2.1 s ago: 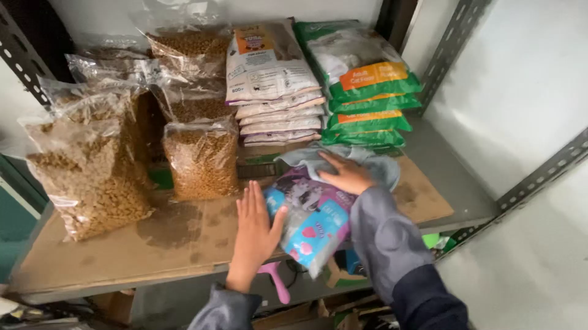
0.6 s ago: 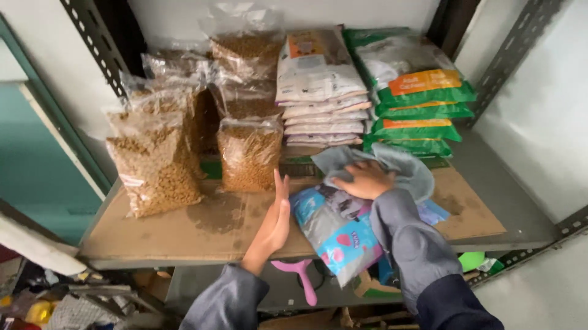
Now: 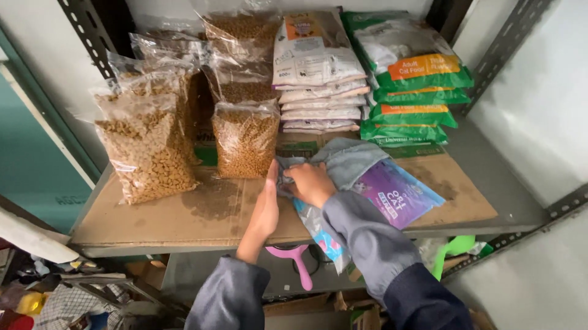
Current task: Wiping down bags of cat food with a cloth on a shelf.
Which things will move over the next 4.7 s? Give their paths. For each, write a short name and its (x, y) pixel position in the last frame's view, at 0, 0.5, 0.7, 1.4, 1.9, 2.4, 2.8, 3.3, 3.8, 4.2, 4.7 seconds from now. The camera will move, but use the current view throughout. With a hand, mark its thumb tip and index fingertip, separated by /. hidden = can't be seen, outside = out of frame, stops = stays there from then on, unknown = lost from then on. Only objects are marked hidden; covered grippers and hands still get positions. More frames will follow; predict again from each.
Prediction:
light blue-grey cloth: (338, 165) (337, 188) (340, 193) (361, 150) (409, 177) (354, 188) (411, 175) (364, 179) (388, 162) (347, 184) (379, 171)
purple and blue cat food bag: (358, 209) (358, 209) (358, 209) (358, 209) (358, 209) (358, 209) (358, 209) (358, 209) (358, 209) (358, 209) (335, 211)
left hand: (267, 180)/(276, 163) (281, 181)/(280, 163) (291, 185)/(283, 163) (299, 195)/(292, 167) (301, 196)/(292, 169) (294, 206)/(291, 183) (308, 202)/(298, 173) (300, 207)/(295, 176) (310, 203)/(295, 169) (294, 189)/(282, 158) (319, 213)/(314, 172)
right hand: (284, 186)/(283, 179) (304, 237)/(291, 203) (309, 253)/(290, 218) (349, 162)/(348, 141) (394, 190)/(399, 173) (319, 233)/(316, 207) (374, 180)/(383, 157) (316, 209)/(318, 172) (339, 160)/(347, 143) (300, 234)/(297, 195) (358, 192)/(366, 170)

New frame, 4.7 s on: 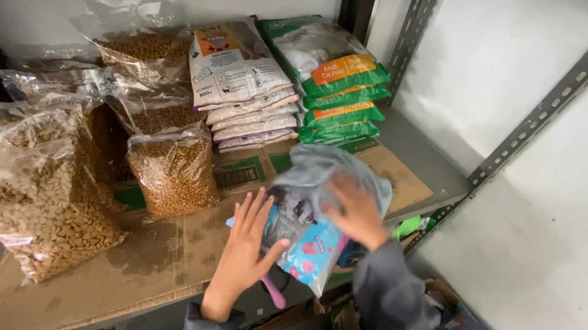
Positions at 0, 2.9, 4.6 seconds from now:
light blue-grey cloth: (335, 179) (298, 223) (445, 231)
purple and blue cat food bag: (303, 234) (282, 273) (303, 184)
left hand: (287, 242)/(273, 198) (271, 317)/(277, 305) (307, 217)/(301, 187)
right hand: (320, 205)/(323, 179) (301, 257)/(288, 234) (365, 329)/(365, 303)

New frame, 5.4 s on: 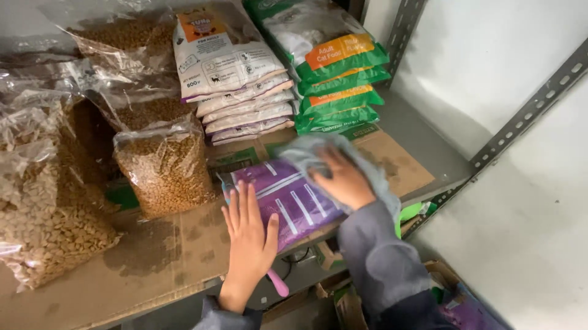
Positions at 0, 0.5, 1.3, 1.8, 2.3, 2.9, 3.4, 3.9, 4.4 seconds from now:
light blue-grey cloth: (345, 170) (296, 191) (284, 171) (346, 161) (344, 181) (290, 193) (336, 175) (293, 191) (352, 177)
left hand: (275, 217)/(252, 186) (262, 226)/(228, 193) (268, 230)/(226, 193) (265, 227)/(233, 191) (256, 225)/(233, 191) (247, 225)/(219, 194) (259, 227)/(224, 195) (244, 223)/(216, 193) (248, 223)/(215, 193)
right hand: (308, 174)/(314, 148) (274, 210)/(263, 193) (232, 188)/(234, 170) (300, 161)/(307, 139) (310, 186)/(321, 166) (245, 236)/(241, 198) (309, 181)/(319, 154) (242, 220)/(248, 185) (327, 175)/(334, 161)

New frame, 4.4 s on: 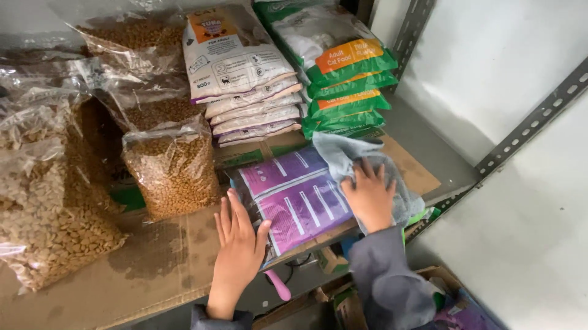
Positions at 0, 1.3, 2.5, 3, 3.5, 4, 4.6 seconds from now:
light blue-grey cloth: (367, 179) (320, 195) (326, 212) (376, 216) (313, 219) (329, 208) (307, 200)
left hand: (268, 224)/(233, 193) (265, 222)/(248, 194) (258, 232)/(247, 201) (265, 223)/(247, 197) (261, 225)/(248, 199) (245, 222)/(240, 197) (242, 227)/(234, 224)
right hand: (342, 176)/(348, 162) (294, 233)/(286, 211) (293, 244)/(286, 229) (374, 208)/(373, 201) (290, 233)/(289, 222) (283, 210)/(292, 191) (263, 202)/(258, 181)

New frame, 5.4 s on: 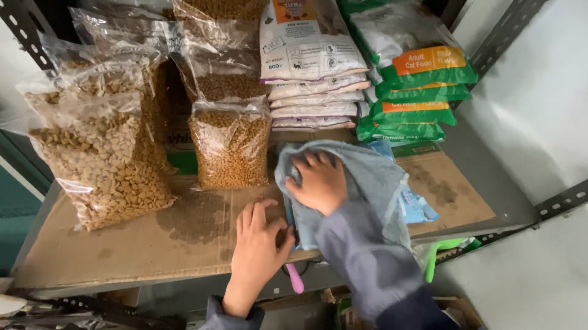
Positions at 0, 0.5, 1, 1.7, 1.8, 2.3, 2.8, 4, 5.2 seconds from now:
light blue-grey cloth: (347, 188) (333, 184) (334, 215) (335, 236) (338, 237) (435, 216) (431, 218) (431, 204) (386, 184)
purple and blue cat food bag: (354, 192) (354, 192) (354, 192) (354, 192) (354, 192) (361, 198) (399, 196) stops
left hand: (291, 230)/(281, 233) (278, 241)/(275, 227) (267, 239)/(269, 246) (268, 227)/(276, 241) (269, 232)/(277, 241) (307, 237)/(298, 219) (324, 255)/(322, 231) (369, 212)/(342, 171) (352, 206)/(332, 177)
right hand: (289, 179)/(295, 162) (279, 174)/(279, 160) (285, 220)/(293, 192) (308, 270)/(300, 243) (315, 269)/(309, 240) (419, 209)/(432, 187) (404, 212)/(423, 193) (399, 187)/(412, 162) (345, 162)/(345, 143)

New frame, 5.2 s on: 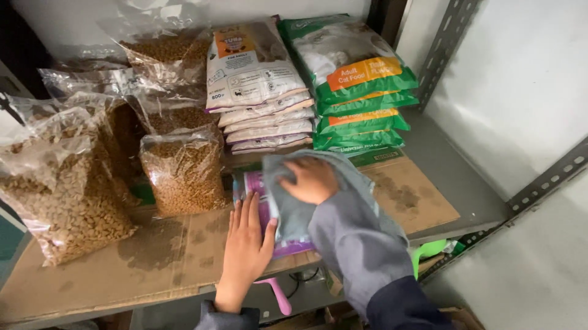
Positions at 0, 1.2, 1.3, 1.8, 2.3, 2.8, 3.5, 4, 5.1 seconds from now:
light blue-grey cloth: (322, 197) (303, 191) (301, 193) (305, 215) (337, 227) (369, 205) (354, 208) (319, 204) (313, 207)
left hand: (274, 222)/(257, 196) (244, 227)/(225, 200) (243, 228)/(222, 201) (233, 253)/(211, 208) (252, 231)/(227, 204) (296, 237)/(257, 197) (282, 229)/(255, 197) (272, 229)/(239, 196) (264, 229)/(231, 200)
right hand: (277, 180)/(280, 162) (232, 203)/(240, 182) (234, 204)/(236, 186) (239, 241)/(233, 222) (300, 240)/(300, 209) (338, 180)/(351, 164) (305, 203)/(319, 170) (257, 199)/(270, 174) (254, 221)/(247, 196)

